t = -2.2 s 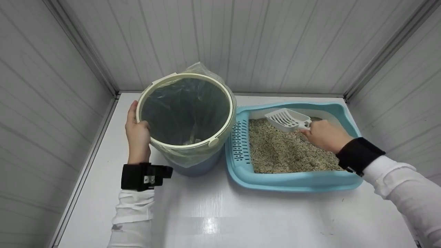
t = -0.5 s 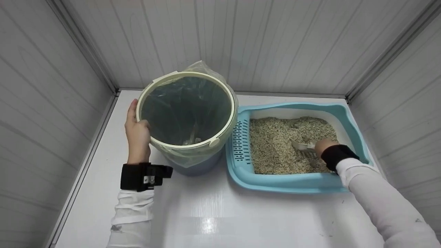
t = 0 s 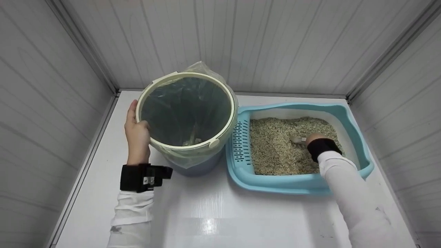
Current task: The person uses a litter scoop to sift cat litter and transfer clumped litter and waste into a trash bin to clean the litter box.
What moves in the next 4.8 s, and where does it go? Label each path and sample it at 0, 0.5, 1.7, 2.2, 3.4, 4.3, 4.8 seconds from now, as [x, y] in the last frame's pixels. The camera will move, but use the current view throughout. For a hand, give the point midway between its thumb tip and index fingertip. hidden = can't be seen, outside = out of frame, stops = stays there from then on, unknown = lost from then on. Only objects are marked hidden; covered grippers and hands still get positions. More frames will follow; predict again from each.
white slotted litter scoop: hidden [298, 137] [298, 132] [286, 129] [302, 126] stops

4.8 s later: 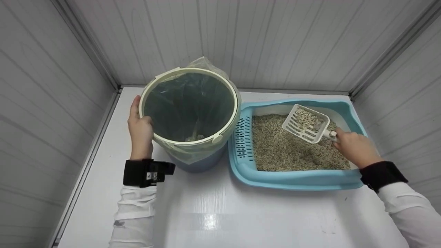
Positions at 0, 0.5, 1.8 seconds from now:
white slotted litter scoop: [307, 125] [309, 121] [297, 115]
right hand: [333, 140] [336, 134] [329, 124]

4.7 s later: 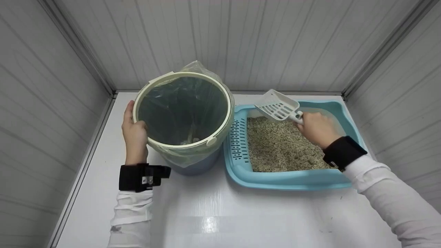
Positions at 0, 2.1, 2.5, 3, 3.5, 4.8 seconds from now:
white slotted litter scoop: [278, 106] [292, 118] [296, 117] [297, 120] [302, 114] [297, 120]
right hand: [297, 124] [296, 132] [300, 133] [309, 140] [311, 137] [312, 143]

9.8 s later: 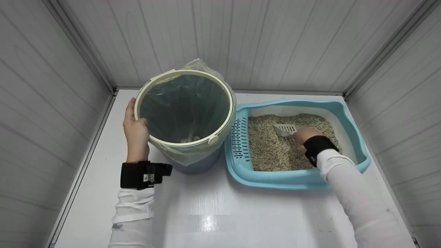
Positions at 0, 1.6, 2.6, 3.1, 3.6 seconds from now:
white slotted litter scoop: [286, 130] hidden [298, 118] [290, 109] [257, 86]
small gray litter clump: hidden hidden [294, 116] [285, 107] [251, 85]

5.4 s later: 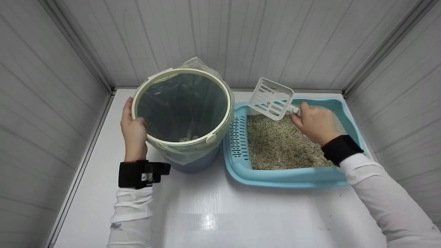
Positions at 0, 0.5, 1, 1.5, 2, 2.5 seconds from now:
white slotted litter scoop: [272, 99] [274, 132] [275, 139] stops
left hand: [132, 108] [133, 108] [132, 108] [133, 108] [133, 108] [125, 99]
right hand: [296, 114] [294, 134] [295, 139] [301, 145] [298, 145] [298, 132]

